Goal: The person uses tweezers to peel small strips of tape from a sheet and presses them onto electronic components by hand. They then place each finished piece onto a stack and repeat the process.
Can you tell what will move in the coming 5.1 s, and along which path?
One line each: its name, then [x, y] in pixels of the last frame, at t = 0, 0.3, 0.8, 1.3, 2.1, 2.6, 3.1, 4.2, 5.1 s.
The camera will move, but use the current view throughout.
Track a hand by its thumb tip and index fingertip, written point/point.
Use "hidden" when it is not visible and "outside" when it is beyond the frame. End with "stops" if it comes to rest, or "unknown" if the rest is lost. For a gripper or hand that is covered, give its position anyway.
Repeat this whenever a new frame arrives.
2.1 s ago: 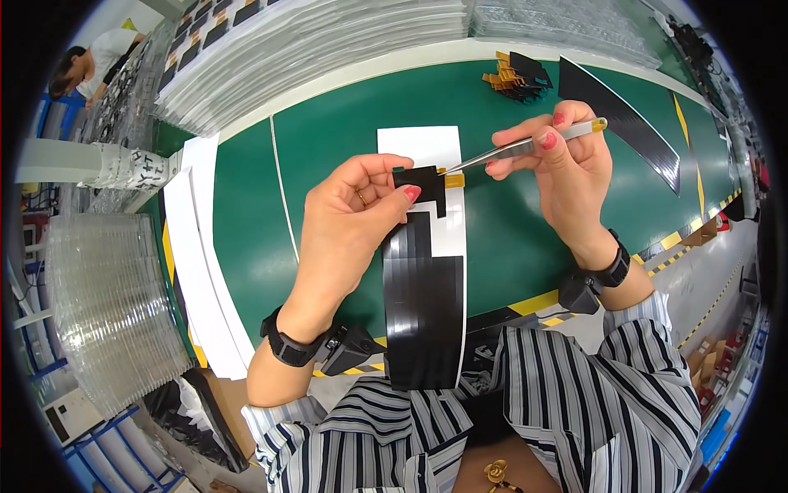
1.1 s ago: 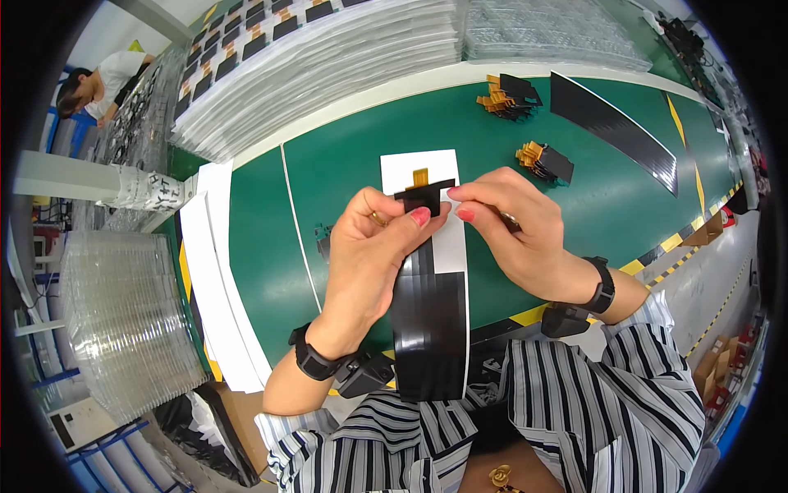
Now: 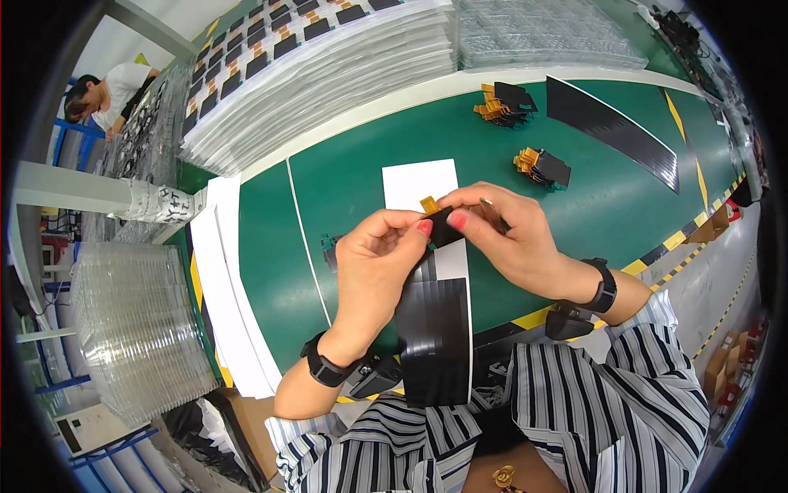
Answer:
metal tweezers: [491, 212] [576, 138] [581, 166] [594, 183] [639, 228] [588, 228] [575, 244] [587, 271] [558, 317]
black component with orange flex cable: [442, 226] [545, 147] [560, 158] [560, 158] [585, 222] [517, 251] [511, 257] [511, 253] [511, 239]
small black tape strip: [437, 214] [539, 141] hidden hidden hidden hidden hidden hidden hidden
left hand: [424, 230]/[427, 217] [437, 222]/[446, 201] [449, 203]/[455, 188] [453, 210]/[461, 195] [501, 241]/[507, 223] [526, 264]/[525, 265] [526, 270]/[525, 276] [527, 261]/[536, 245] [531, 252]/[526, 226]
right hand: [460, 218]/[450, 210] [558, 144]/[548, 134] [579, 158]/[578, 142] [596, 179]/[590, 156] [614, 227]/[612, 216] [558, 236]/[549, 246] [548, 243]/[539, 246] [557, 275]/[560, 267] [546, 276]/[562, 263]

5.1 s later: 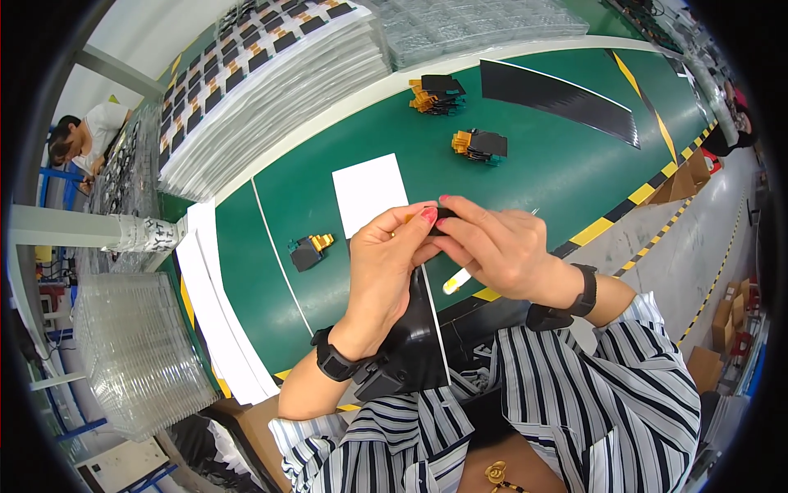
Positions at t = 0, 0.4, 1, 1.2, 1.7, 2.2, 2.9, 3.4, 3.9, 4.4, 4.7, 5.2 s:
metal tweezers: [468, 274] [517, 168] [407, 197] [388, 202] [382, 200] [373, 210] [347, 195] [344, 194] [345, 183] [348, 177] [342, 188] [345, 177]
black component with orange flex cable: [443, 217] [493, 141] [485, 146] stops
black component with orange flex cable: [305, 254] [305, 254] [305, 254] [305, 254] [297, 252] [288, 251] [324, 203] [328, 209] [341, 214] [342, 216] [338, 214] [343, 219]
small black tape strip: hidden hidden hidden [353, 247] [345, 246] [334, 267] [300, 244] [300, 241] [304, 231] [305, 229] [304, 242] [305, 229]
left hand: [427, 216]/[427, 196] [418, 213]/[415, 189] [384, 287]/[367, 257] [370, 289]/[352, 259] [315, 282]/[296, 261] [264, 272]/[251, 253] [276, 215]/[279, 215] [282, 224]/[282, 232] [291, 227]/[289, 239] stops
right hand: [451, 238]/[456, 221] [503, 153]/[510, 135] [403, 193]/[400, 201] [384, 191]/[379, 199] [388, 178]/[377, 187] [380, 180]/[369, 176] [353, 179]/[362, 165] [350, 175]/[357, 163] [352, 165]/[359, 158] [355, 160]/[364, 152] [355, 171]/[359, 162] [354, 158]/[359, 152]

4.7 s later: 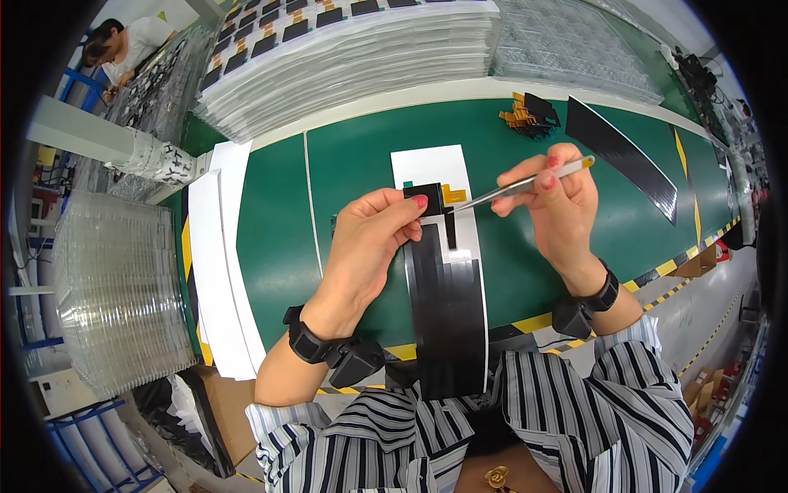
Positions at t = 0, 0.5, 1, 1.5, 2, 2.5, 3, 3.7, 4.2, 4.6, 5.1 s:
metal tweezers: [523, 185] [521, 172] [526, 169] [532, 237] [538, 207] [531, 219] [529, 206] [526, 193] [510, 188] [488, 196] [499, 202]
black component with orange flex cable: [425, 200] [429, 207] [431, 208] [428, 190] [456, 210] [458, 213] [489, 206] [573, 185] stops
small black tape strip: [451, 228] [449, 212] [453, 209] [443, 174] [467, 198] [472, 206] hidden hidden hidden hidden hidden
left hand: [420, 199]/[414, 211] [426, 204]/[419, 216] [431, 204]/[421, 217] [441, 197]/[432, 197] [474, 216]/[459, 211] [453, 214]/[451, 200] [498, 220]/[502, 194] [443, 265]/[442, 238] [426, 266]/[423, 237] unknown
right hand: [554, 175]/[551, 166] [548, 160]/[544, 153] [551, 153]/[545, 147] [508, 217]/[496, 206] [499, 205]/[494, 193] [496, 214]/[499, 203] [550, 193]/[547, 181] [520, 184]/[504, 196] [510, 176]/[499, 179] [490, 184]/[479, 187] [520, 181]/[500, 185]

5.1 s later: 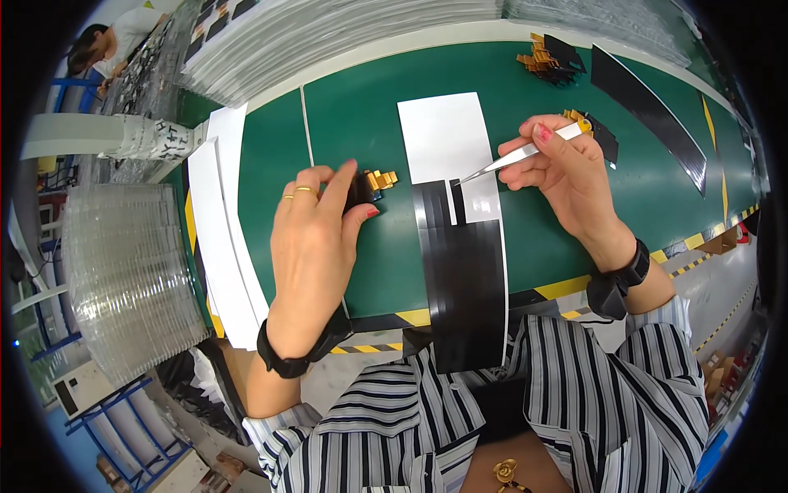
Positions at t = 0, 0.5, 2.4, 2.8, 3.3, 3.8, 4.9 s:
metal tweezers: [523, 152] [581, 147] [552, 108] [557, 112] [549, 114] [549, 107] [590, 158]
black component with orange flex cable: [359, 189] [386, 148] [442, 160] [435, 157] [436, 161] [439, 164] [487, 152]
small black tape strip: [458, 202] [489, 210] [464, 157] [458, 156] [462, 169] [465, 161] [498, 130]
left hand: [359, 206]/[348, 175] [393, 163]/[388, 135] [444, 155]/[443, 135] [433, 151]/[433, 132] [433, 158]/[433, 138] [436, 159]/[439, 139] [465, 154]/[458, 145]
right hand: [549, 125]/[523, 130] [618, 121]/[601, 95] [586, 90]/[581, 90] [594, 93]/[585, 89] [587, 89]/[576, 89] [587, 83]/[577, 86] [532, 146]/[528, 134]

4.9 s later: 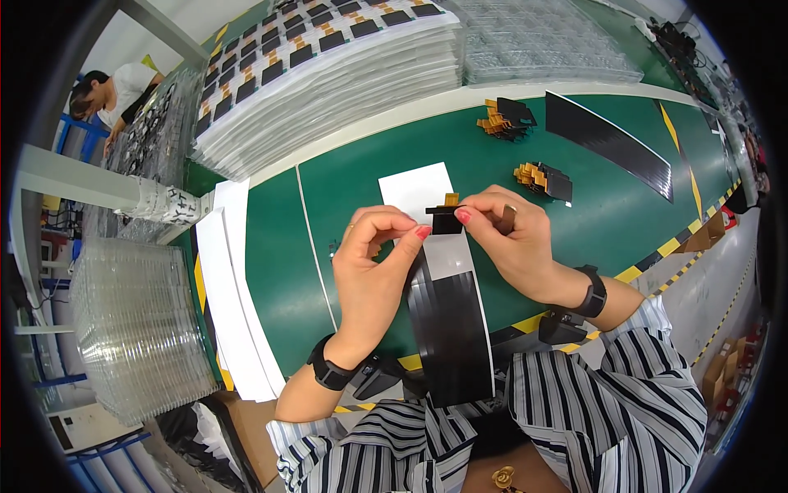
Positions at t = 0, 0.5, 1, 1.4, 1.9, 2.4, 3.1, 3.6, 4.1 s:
metal tweezers: [507, 219] [499, 208] [515, 209] [604, 171] [540, 192] [465, 218] [488, 227] [506, 215] [480, 225]
black component with orange flex cable: [447, 219] [441, 236] [465, 225] [575, 179] [554, 179] stops
black component with orange flex cable: hidden [349, 256] [349, 256] [349, 256] [349, 256] [349, 256] [346, 249] [399, 236] [403, 229]
small black tape strip: [443, 210] [437, 224] [465, 215] hidden hidden hidden hidden hidden hidden
small black tape strip: hidden hidden hidden hidden hidden [424, 263] [441, 278] [444, 263] [421, 264]
left hand: [417, 233]/[412, 228] [426, 233]/[423, 231] [440, 230]/[444, 226] [465, 224]/[470, 214] [461, 237]/[462, 227] [415, 307]/[407, 278] [351, 275]/[340, 260] [402, 241]/[398, 233] [390, 232]/[392, 221]
right hand: [464, 219]/[460, 211] [463, 214]/[458, 217] [497, 205]/[489, 207] [598, 166]/[596, 158] [585, 189]/[589, 175] [465, 207]/[454, 214] [504, 198]/[484, 199] [529, 192]/[524, 182] [504, 210]/[501, 195]

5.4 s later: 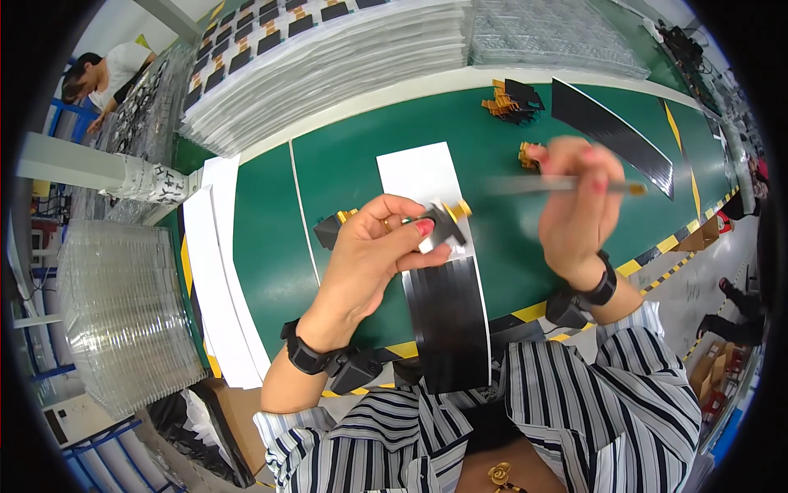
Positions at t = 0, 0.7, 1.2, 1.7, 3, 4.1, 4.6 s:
metal tweezers: [560, 185] [526, 209] [509, 213] [614, 145] [464, 226] [547, 203] [535, 192]
black component with orange flex cable: [436, 227] [467, 206] [460, 219] [579, 146] [540, 182] hidden hidden
black component with orange flex cable: [403, 217] [403, 217] [403, 217] [403, 217] [403, 217] [402, 205] [421, 198]
small black tape strip: [452, 224] [464, 197] [454, 210] hidden hidden hidden hidden
small black tape strip: hidden hidden hidden hidden [413, 266] [473, 245] [463, 231]
left hand: [422, 223]/[423, 214] [442, 210]/[437, 204] [452, 227]/[452, 211] [463, 199]/[474, 181] [413, 298]/[405, 272] [403, 227]/[405, 200] [423, 207]/[427, 189]
right hand: [591, 170]/[584, 154] [492, 207]/[489, 195] [481, 216]/[478, 207] [596, 139]/[592, 136] [469, 203]/[456, 217] [574, 179]/[556, 170] [564, 171]/[558, 167]

